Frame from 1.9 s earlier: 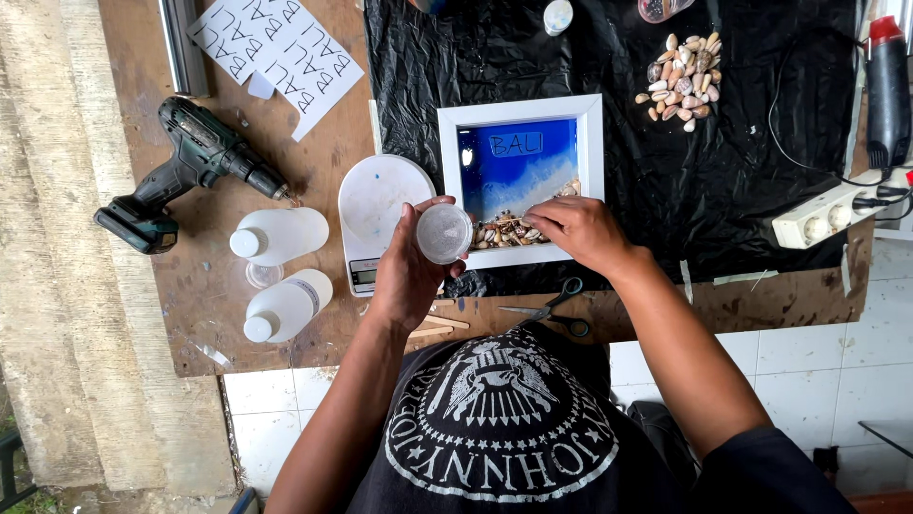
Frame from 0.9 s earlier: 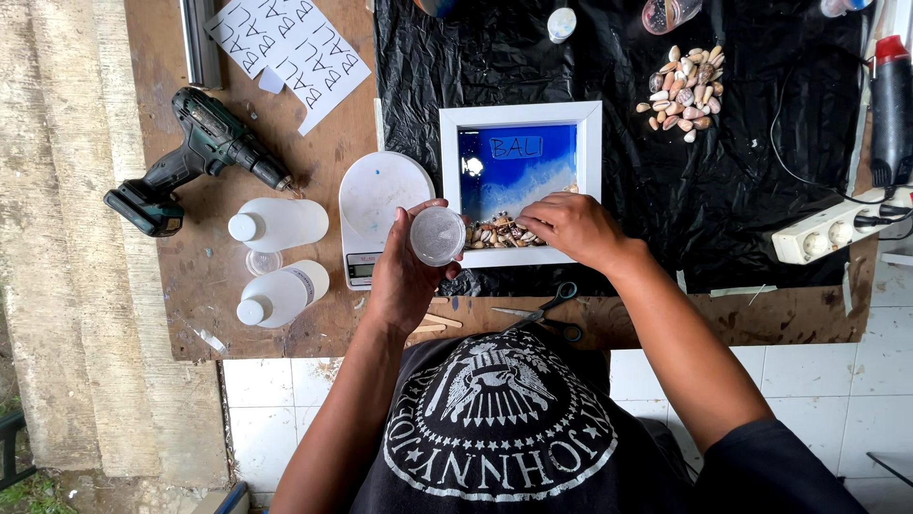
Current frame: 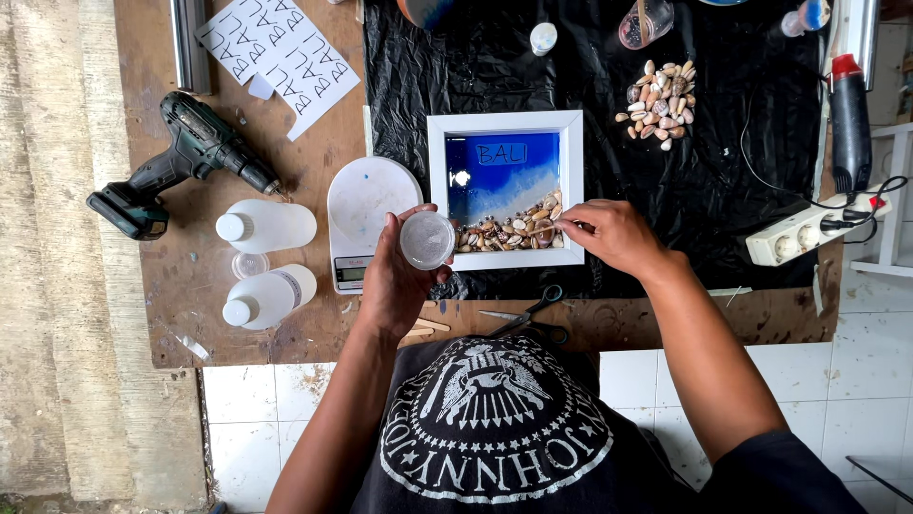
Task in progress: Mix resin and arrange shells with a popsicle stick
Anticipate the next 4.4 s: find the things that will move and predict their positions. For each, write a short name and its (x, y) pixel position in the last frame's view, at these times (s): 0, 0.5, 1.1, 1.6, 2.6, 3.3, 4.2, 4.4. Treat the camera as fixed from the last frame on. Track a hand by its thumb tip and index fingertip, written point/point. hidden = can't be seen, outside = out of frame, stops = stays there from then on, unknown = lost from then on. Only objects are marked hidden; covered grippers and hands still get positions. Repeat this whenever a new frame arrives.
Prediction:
small clear plastic cup: (427, 240) (429, 240) (433, 239) (427, 239) (437, 240) (462, 251) (467, 252) (472, 255)
wooden popsicle stick: (545, 228) (573, 205) (578, 198) (563, 208) (546, 196) (487, 248) (475, 256) (506, 258)
left hand: (388, 215)/(433, 207) (392, 216)/(436, 208) (395, 213)/(440, 207) (389, 213)/(435, 207) (400, 213)/(443, 209) (428, 219)/(472, 219) (438, 222)/(480, 223) (437, 223)/(482, 223)
right hand: (563, 221)/(561, 225) (585, 202)/(582, 203) (598, 196)/(591, 197) (570, 207)/(566, 213) (585, 198)/(572, 191) (498, 252)/(490, 249) (478, 254)/(470, 251) (494, 247)/(491, 250)

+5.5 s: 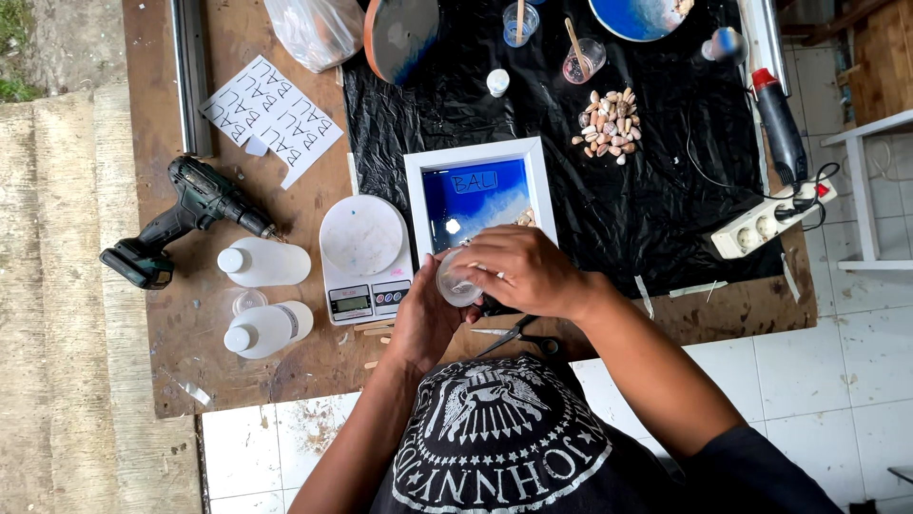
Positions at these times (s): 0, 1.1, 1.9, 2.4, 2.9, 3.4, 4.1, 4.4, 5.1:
small clear plastic cup: (458, 278) (459, 277) (449, 266) (475, 279) (477, 275) (464, 249) (440, 238) (456, 231) (473, 224)
wooden popsicle stick: (465, 281) (485, 245) (437, 228) (456, 264) (474, 247) (484, 230) (457, 219) (467, 192) (496, 192)
left hand: (428, 257)/(465, 251) (421, 253)/(473, 249) (400, 246)/(453, 237) (428, 251)/(476, 250) (452, 254)/(482, 251) (438, 229)/(469, 222) (412, 214)/(444, 208) (423, 204)/(459, 206) (443, 200)/(474, 199)
right hand: (454, 269)/(451, 273) (484, 264)/(489, 249) (479, 360)/(474, 343) (452, 242)/(448, 243) (455, 249)/(449, 242) (487, 225)/(481, 222) (467, 216)/(466, 214) (481, 192)/(474, 195) (518, 192)/(507, 195)

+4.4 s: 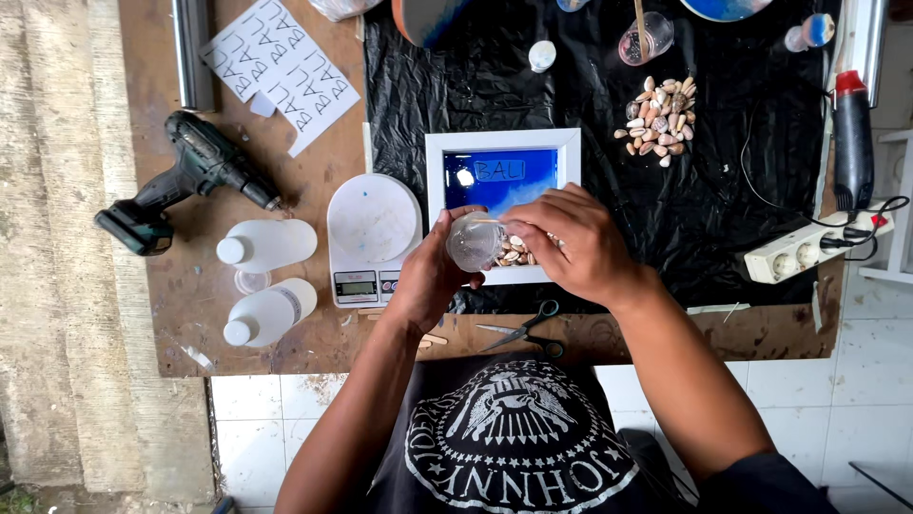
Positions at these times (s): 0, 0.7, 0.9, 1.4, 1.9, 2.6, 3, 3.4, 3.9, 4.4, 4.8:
small clear plastic cup: (475, 243) (495, 232) (493, 231) (502, 232) (498, 238) (490, 240) (487, 245) stops
wooden popsicle stick: (495, 221) (527, 220) (540, 218) (546, 210) (536, 222) (548, 237) (545, 241) (533, 242) (542, 242) stops
left hand: (443, 212)/(482, 212) (465, 205)/(498, 202) (464, 206)/(499, 203) (476, 208)/(504, 205) (472, 214)/(500, 212) (467, 215)/(497, 209) (462, 221)/(491, 213) stops
right hand: (511, 225)/(502, 224) (551, 225)/(538, 224) (564, 220)/(552, 224) (570, 188)/(559, 203) (553, 203)/(545, 217) (548, 227)/(545, 239) (538, 235)/(538, 245) (534, 237)/(532, 247) (539, 239)/(538, 246) stops

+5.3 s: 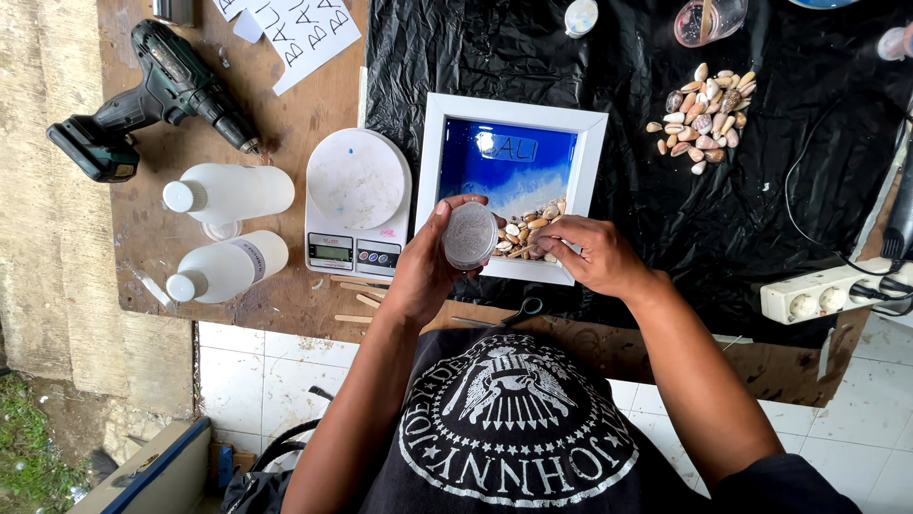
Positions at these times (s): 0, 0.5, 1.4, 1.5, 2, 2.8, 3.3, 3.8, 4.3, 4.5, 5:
small clear plastic cup: (468, 236) (467, 237) (466, 237) (466, 238) (466, 238) (464, 240) (463, 242) (458, 240) (455, 241) (452, 243) (443, 248)
wooden popsicle stick: (544, 241) (541, 245) (534, 245) (530, 246) (529, 246) (539, 243) (539, 244) (503, 245) hidden hidden hidden
left hand: (442, 205)/(480, 198) (441, 206)/(480, 199) (441, 208)/(480, 200) (440, 208)/(479, 198) (440, 208)/(478, 198) (438, 211)/(476, 200) (435, 212)/(474, 203) (430, 212)/(468, 202) (427, 212)/(468, 203) (424, 215)/(462, 205) (415, 223)/(454, 211)
right hand: (541, 237)/(533, 243) (543, 242)/(534, 246) (535, 245)/(525, 245) (535, 246)/(526, 246) (532, 245)/(522, 244) (542, 239)/(533, 239) (543, 244)/(533, 246) (508, 242)/(501, 242) (488, 243)/(490, 243) (483, 236)/(490, 240) (475, 245)/(484, 248)

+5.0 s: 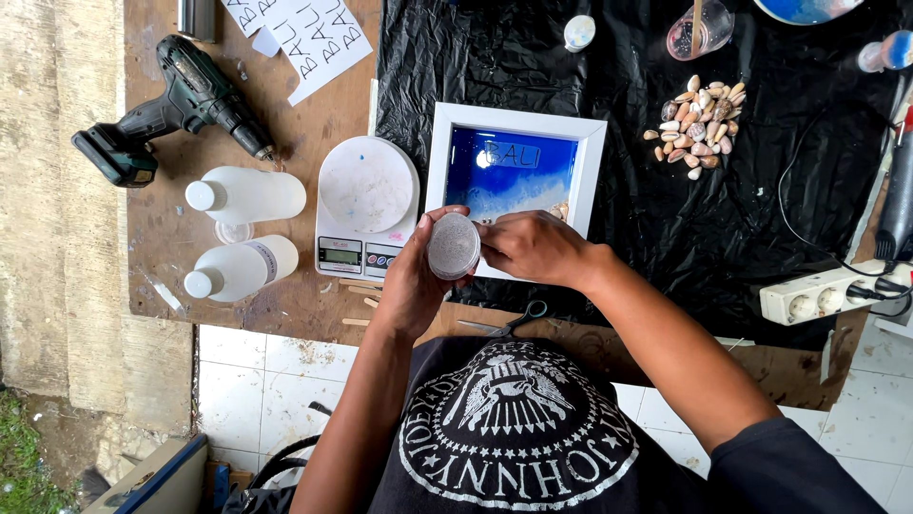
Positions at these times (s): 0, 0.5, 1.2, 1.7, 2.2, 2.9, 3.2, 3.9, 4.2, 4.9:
small clear plastic cup: (452, 246) (448, 248) (461, 245) (458, 238) (458, 233) (518, 242) (520, 240) (502, 234) (496, 236) (487, 238)
wooden popsicle stick: hidden (521, 229) (565, 229) (558, 239) (554, 229) (551, 218) (566, 211) (568, 228) (561, 236) (554, 243)
left hand: (426, 220)/(462, 210) (421, 223)/(459, 213) (434, 219)/(472, 211) (430, 213)/(469, 206) (430, 206)/(468, 201) (500, 211)/(530, 212) (501, 207)/(530, 209) (483, 205)/(512, 204) (477, 205)/(508, 204) (464, 210)/(498, 208)
right hand: (482, 245)/(491, 247) (527, 221)/(522, 225) (576, 216)/(571, 225) (573, 219)/(572, 230) (563, 225)/(558, 233) (565, 199)/(557, 211) (588, 175)/(575, 197) (573, 202)/(578, 217) (563, 216)/(564, 225) (557, 236)/(534, 222)

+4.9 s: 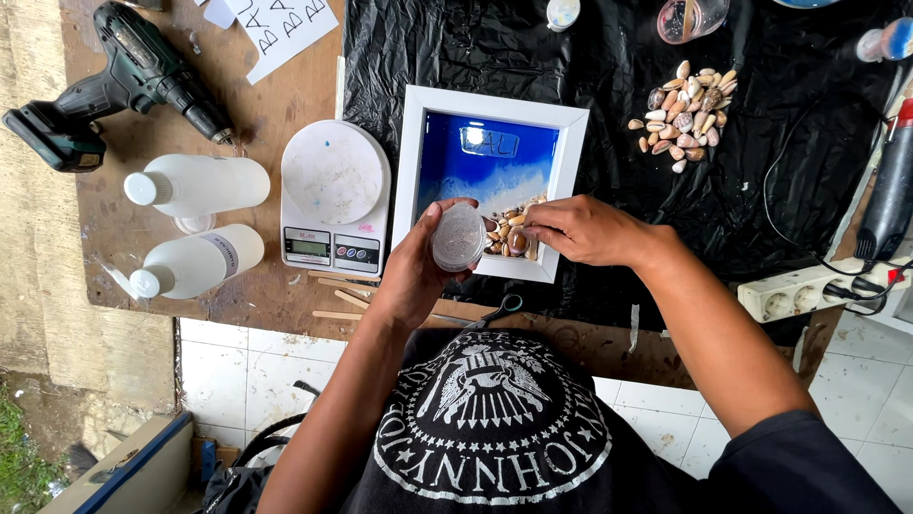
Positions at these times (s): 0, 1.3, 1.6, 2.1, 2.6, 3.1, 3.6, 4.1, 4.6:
small clear plastic cup: (458, 237) (450, 239) (450, 239) (442, 240) (416, 257) (395, 281) (390, 260) (399, 241) (426, 258)
wooden popsicle stick: (531, 240) (529, 238) (532, 236) (536, 235) (550, 218) (543, 232) (552, 218) (570, 220) (433, 272)
left hand: (433, 209)/(470, 205) (426, 210)/(464, 204) (424, 211)/(463, 205) (413, 212)/(455, 206) (388, 235)/(428, 223) (365, 255)/(410, 244) (362, 232)/(408, 226) (379, 209)/(422, 210) (404, 225)/(446, 228)
right hand: (534, 232)/(511, 217) (529, 231)/(522, 237) (535, 227)/(524, 231) (537, 215)/(541, 223) (565, 201)/(560, 211) (559, 213)/(558, 219) (570, 206)/(558, 207) (619, 219)/(598, 212) (447, 280)/(438, 275)

